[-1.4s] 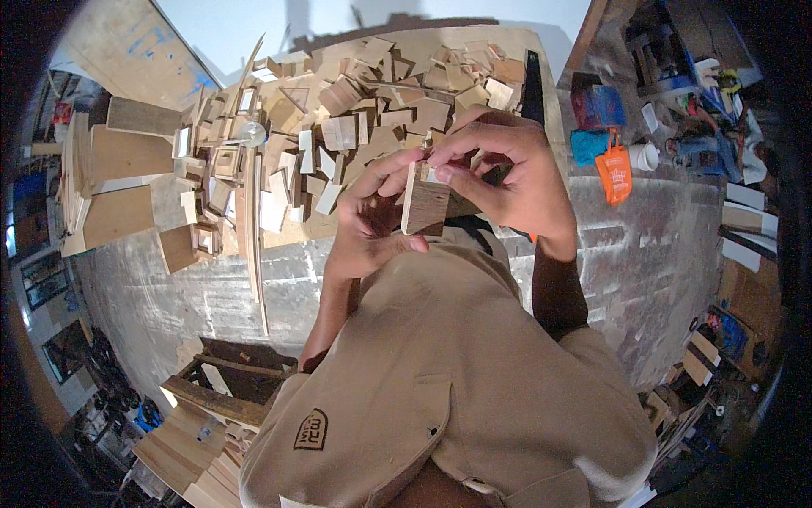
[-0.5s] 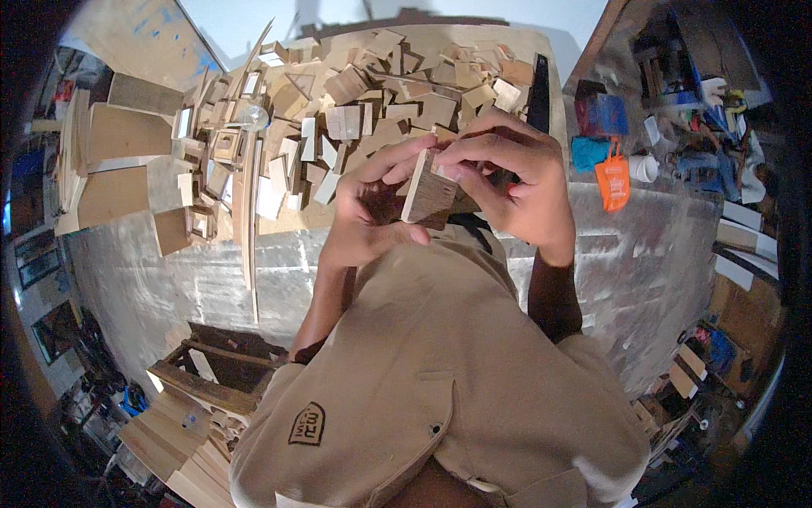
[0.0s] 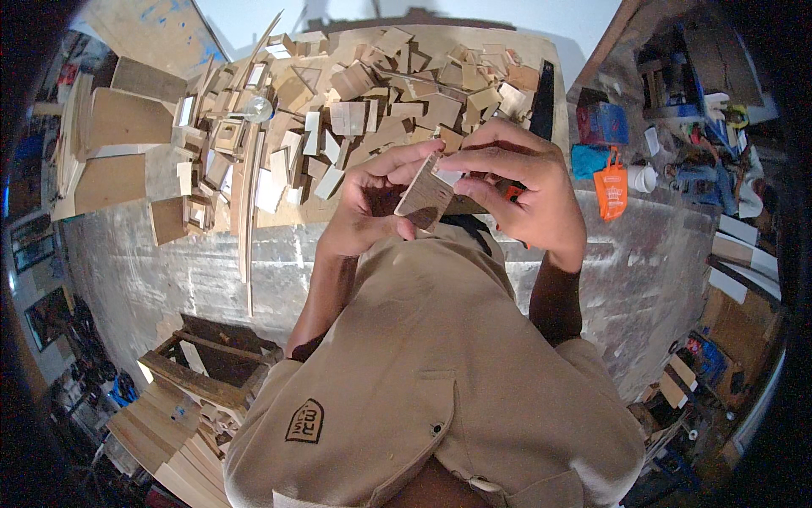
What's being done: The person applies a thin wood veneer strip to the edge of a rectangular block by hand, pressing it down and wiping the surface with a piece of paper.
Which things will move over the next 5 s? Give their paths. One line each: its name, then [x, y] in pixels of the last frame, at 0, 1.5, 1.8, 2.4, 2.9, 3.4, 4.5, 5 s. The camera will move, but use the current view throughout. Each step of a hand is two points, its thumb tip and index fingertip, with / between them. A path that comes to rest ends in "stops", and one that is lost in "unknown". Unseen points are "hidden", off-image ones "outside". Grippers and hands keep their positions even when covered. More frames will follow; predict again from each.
rectangular plywood block: [426, 194] [396, 207] [384, 197] [388, 182] [387, 180] [378, 181] [381, 167] [406, 147]
long thin veneer strip: hidden [451, 164] [451, 164] [451, 164] [451, 164] [451, 164] [456, 98] [366, 105]
pale wood offcut: [513, 100] [513, 100] [508, 98] [511, 83] hidden hidden hidden hidden
left hand: [416, 242]/[431, 142] [407, 238]/[394, 182] [399, 227]/[379, 175] [403, 212]/[379, 160] [402, 210]/[378, 158] [392, 207]/[368, 158] [380, 176]/[384, 142] [435, 147]/[428, 144]
right hand: [462, 183]/[446, 164] [503, 137]/[502, 125] [513, 90]/[511, 77] [518, 93]/[515, 86] [487, 114]/[491, 97] [484, 120]/[489, 114] [467, 124]/[466, 119] [436, 154]/[433, 148]

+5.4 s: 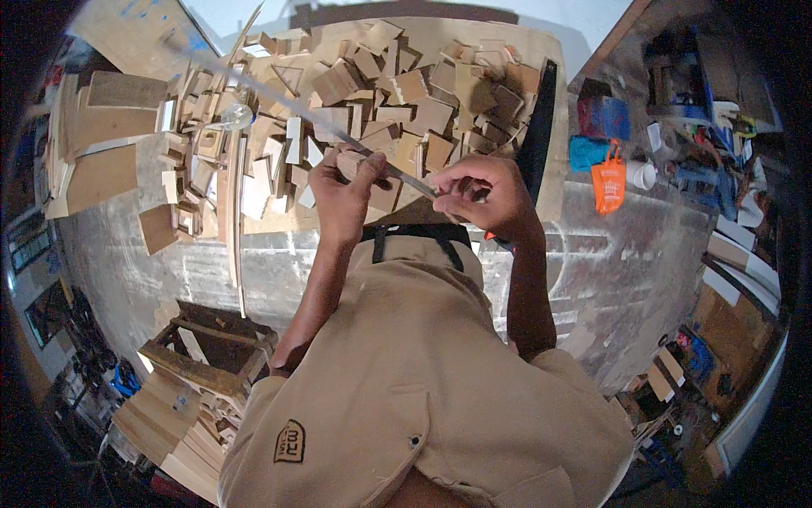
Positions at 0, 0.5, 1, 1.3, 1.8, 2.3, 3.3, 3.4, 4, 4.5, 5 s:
rectangular plywood block: [351, 165] [323, 160] [342, 169] [342, 171] [347, 164] [379, 165] hidden hidden [408, 170] [383, 150] [362, 159]
long thin veneer strip: [311, 117] [262, 132] [304, 109] [320, 105] [317, 113] [371, 115] [340, 139] [341, 147] [338, 162] [318, 185] [308, 204]
left hand: [379, 156]/[379, 160] [349, 145]/[349, 147] [366, 156]/[354, 157] [367, 158]/[358, 158] [373, 154]/[358, 158] [393, 176]/[390, 156] [415, 192]/[427, 165] [418, 196]/[430, 170] [409, 182]/[419, 156] [414, 153]/[410, 148] [403, 159]/[396, 158]
right hand: [436, 205]/[437, 184] [417, 180]/[418, 170] [425, 198]/[429, 196] [426, 203]/[431, 205] [434, 170]/[436, 164] [436, 164]/[432, 155] [445, 167]/[446, 163] [445, 172]/[447, 169] [432, 170]/[437, 156] [449, 158]/[461, 161] [466, 163]/[472, 175]

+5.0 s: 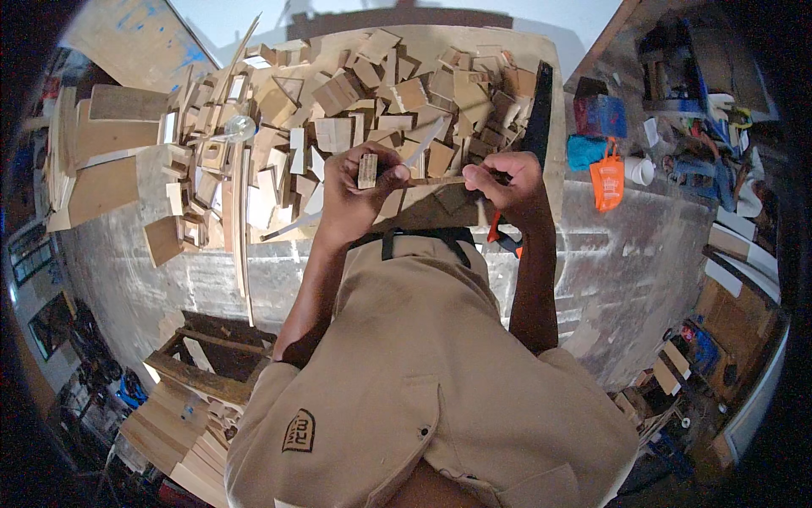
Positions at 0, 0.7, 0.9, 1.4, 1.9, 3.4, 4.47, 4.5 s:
rectangular plywood block: [368, 170] [349, 166] [365, 162] [391, 171] [409, 191] [341, 169] [275, 230] [273, 229]
long thin veneer strip: [317, 215] [390, 151] [411, 142] [421, 161] [337, 196] hidden hidden hidden
short veneer sliver: hidden hidden hidden hidden hidden [419, 182] [308, 204] [307, 204]
left hand: [407, 169]/[401, 169] [386, 160]/[380, 151] [401, 161]/[395, 149] [423, 171]/[416, 156] [408, 201]/[425, 171] [299, 166]/[361, 124] [316, 244]/[289, 198] [315, 243]/[287, 197]
right hand: [468, 170]/[474, 181] [470, 165]/[462, 150] [446, 169]/[447, 134] [452, 156]/[443, 158] [465, 165]/[455, 181] [422, 190]/[419, 176] [307, 221]/[313, 192] [306, 220]/[312, 191]

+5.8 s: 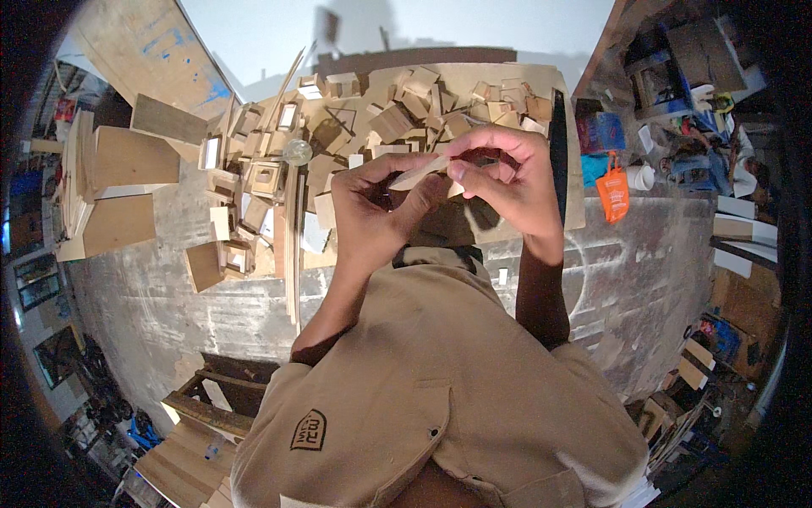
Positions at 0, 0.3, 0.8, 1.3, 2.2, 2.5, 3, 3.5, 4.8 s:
short veneer sliver: [447, 160] [435, 155] [435, 150] [433, 166] [448, 178] [443, 180] [441, 177] [441, 178] [442, 184]
left hand: [437, 179]/[433, 163] [426, 170]/[425, 157] [418, 169]/[420, 153] [424, 178]/[424, 167] [427, 178]/[416, 155] [434, 189]/[417, 159] [429, 189]/[405, 152] [432, 192]/[408, 150] [442, 212]/[411, 155]
right hand: [453, 167]/[448, 151] [442, 173]/[439, 151] [450, 165]/[438, 150] [447, 168]/[439, 154] [454, 178]/[462, 178] [453, 182]/[463, 181] [451, 174]/[461, 169] [452, 174]/[454, 170] [453, 184]/[451, 172]

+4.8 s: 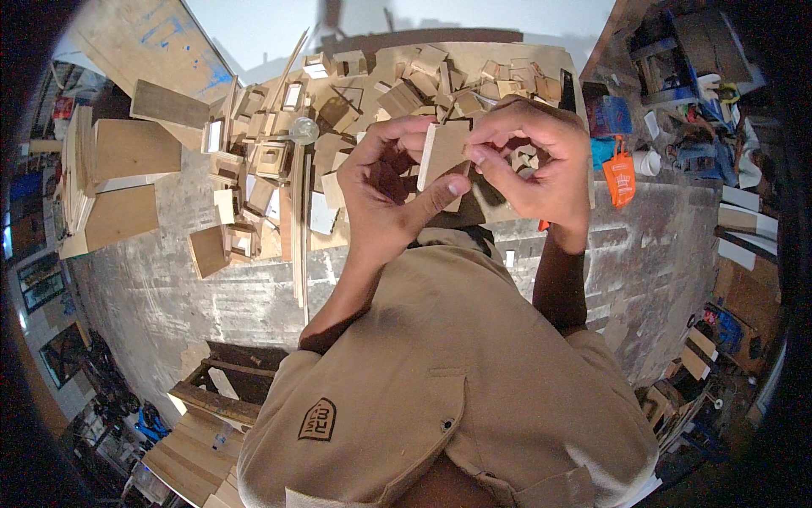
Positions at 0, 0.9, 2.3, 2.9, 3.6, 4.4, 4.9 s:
rectangular plywood block: [445, 155] [446, 155] [451, 158] [415, 171] [403, 187] [425, 174] [425, 158]
short veneer sliver: [464, 151] [466, 158] [474, 142] [461, 148] [430, 169] [473, 177] [481, 167]
left hand: [464, 180]/[432, 121] [465, 185]/[437, 124] [476, 206]/[433, 124] [421, 163]/[429, 152] [422, 179]/[419, 171] [463, 169]/[459, 170] [448, 155]/[449, 164]
right hand: [475, 152]/[475, 138] [476, 156]/[474, 139] [483, 148]/[483, 131] [478, 149]/[468, 141] [443, 173]/[445, 164] [483, 180]/[480, 174] [491, 172]/[486, 175]

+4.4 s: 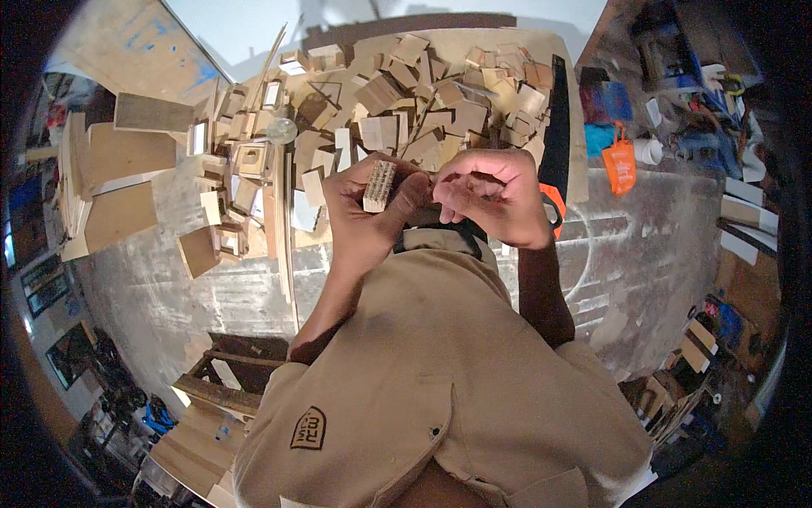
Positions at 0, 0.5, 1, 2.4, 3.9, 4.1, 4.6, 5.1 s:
rectangular plywood block: [379, 185] [377, 170] [399, 156] [410, 174] [395, 190] [384, 199] [377, 214] [388, 220]
short veneer sliver: [433, 185] [438, 177] [426, 152] [422, 157] [409, 170] [398, 177] [384, 200] hidden
left hand: [419, 178]/[417, 179] [399, 165]/[405, 173] [399, 156]/[385, 146] [416, 175]/[396, 164] [401, 193]/[378, 184] [387, 201]/[371, 190] [373, 216]/[372, 209] [385, 223]/[380, 220]
right hand: [444, 188]/[442, 181] [448, 182]/[445, 184] [430, 159]/[430, 158] [432, 160]/[427, 144] [423, 171]/[411, 158] [413, 183]/[400, 166] [383, 207]/[380, 198] [391, 210]/[392, 209]

